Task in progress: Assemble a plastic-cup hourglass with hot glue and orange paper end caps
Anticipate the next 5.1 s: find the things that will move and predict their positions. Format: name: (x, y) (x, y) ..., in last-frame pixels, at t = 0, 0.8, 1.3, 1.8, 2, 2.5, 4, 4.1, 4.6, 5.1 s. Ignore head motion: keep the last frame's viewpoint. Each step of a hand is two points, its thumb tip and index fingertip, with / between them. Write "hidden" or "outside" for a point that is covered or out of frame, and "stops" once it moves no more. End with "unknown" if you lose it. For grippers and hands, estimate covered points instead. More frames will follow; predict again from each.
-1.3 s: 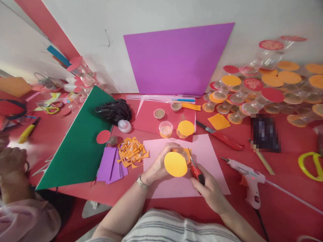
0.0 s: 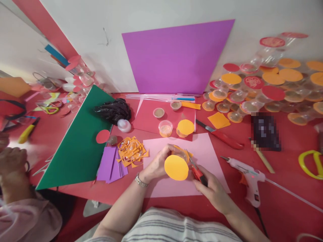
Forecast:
left hand: (186, 176)/(179, 156) (183, 174)/(180, 157) (183, 170)/(176, 151) (184, 171)/(178, 153) (184, 173)/(179, 153) (185, 177)/(180, 156) (184, 175)/(178, 151) (185, 176)/(178, 152) (187, 178)/(182, 155) (186, 175)/(181, 153)

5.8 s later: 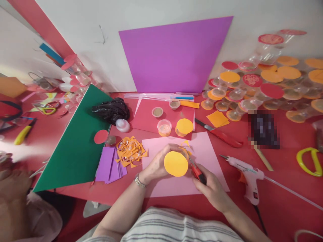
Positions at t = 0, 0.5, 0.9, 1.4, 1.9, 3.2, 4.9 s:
plastic-cup hourglass with orange caps: (177, 162) (177, 164) (177, 164) (176, 165) (176, 166) (185, 180) (185, 180)
red-handled scissors: (196, 170) (195, 170) (196, 172) (195, 171) (195, 171) (231, 152) (211, 173)
left hand: (185, 176)/(181, 152) (187, 175)/(181, 154) (187, 176)/(182, 156) (183, 174)/(181, 157) (183, 174)/(181, 157) (183, 180)/(191, 175) (169, 180)/(176, 164)
right hand: (192, 176)/(189, 173) (192, 177)/(189, 172) (192, 178)/(190, 174) (193, 178)/(187, 172) (193, 178)/(186, 170) (205, 158)/(204, 149) (201, 167)/(199, 151)

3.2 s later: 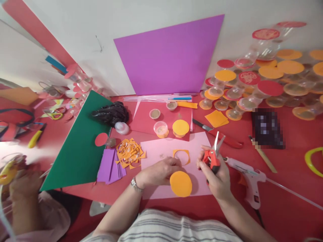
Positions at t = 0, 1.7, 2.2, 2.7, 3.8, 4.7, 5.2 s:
plastic-cup hourglass with orange caps: (180, 182) (180, 182) (180, 182) hidden (177, 166) (176, 166) (166, 161)
red-handled scissors: (213, 156) (192, 172) outside outside outside stops
black smartphone: (268, 129) (268, 129) (268, 129) (268, 129) (268, 129) (264, 120) (267, 127)
left hand: (180, 182)/(188, 176) (167, 181)/(173, 165) (177, 182)/(185, 173) unknown
right hand: (200, 160)/(200, 151) (196, 169)/(194, 153) (299, 155)/outside (307, 159)/outside (280, 140)/(273, 135) (258, 130)/(285, 118) (242, 151)/(240, 146)

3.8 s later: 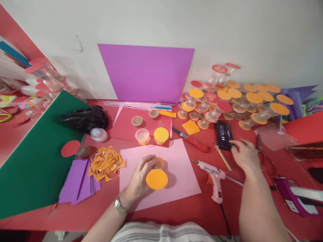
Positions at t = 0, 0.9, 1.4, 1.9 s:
plastic-cup hourglass with orange caps: (157, 173) (157, 174) (147, 169) (149, 172)
left hand: (157, 176)/(158, 162) (156, 176)/(158, 162) (156, 174)/(152, 161) (158, 183)/(152, 165)
right hand: (234, 145)/(230, 142) (221, 138)/(236, 129) (209, 155)/(208, 151) (161, 168)/(152, 162)

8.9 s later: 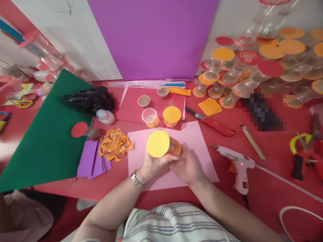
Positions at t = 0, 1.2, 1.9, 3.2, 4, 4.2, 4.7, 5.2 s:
left hand: (179, 157)/(170, 141) (175, 149)/(167, 139) (170, 146)/(169, 144) (174, 154)/(170, 139) (176, 154)/(175, 143) (176, 154)/(173, 139) (177, 153)/(175, 142) (180, 157)/(176, 146)
right hand: (182, 142)/(166, 140) (178, 143)/(165, 139) (179, 142)/(168, 149) (177, 148)/(168, 146) (177, 150)/(172, 138) (177, 152)/(175, 137) (176, 152)/(174, 136) (177, 152)/(171, 138)

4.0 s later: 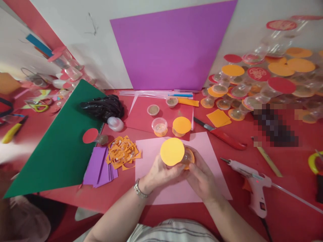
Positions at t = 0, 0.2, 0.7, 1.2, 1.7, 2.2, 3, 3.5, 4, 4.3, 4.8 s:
left hand: (189, 165)/(187, 154) (189, 165)/(184, 149) (191, 165)/(187, 153) (193, 169)/(187, 157) (192, 170)/(187, 156) (188, 165)/(186, 157) (188, 165)/(181, 147) (188, 169)/(182, 150) (188, 169)/(179, 150) (187, 176)/(181, 147) (187, 164)/(183, 149)
right hand: (189, 162)/(183, 148) (189, 163)/(186, 147) (189, 163)/(185, 147) (190, 164)/(182, 149) (192, 162)/(184, 148) (191, 162)/(183, 148) (193, 160)/(186, 145) (192, 163)/(185, 149) (191, 162)/(185, 149) (192, 158)/(181, 149) (197, 161)/(187, 143)

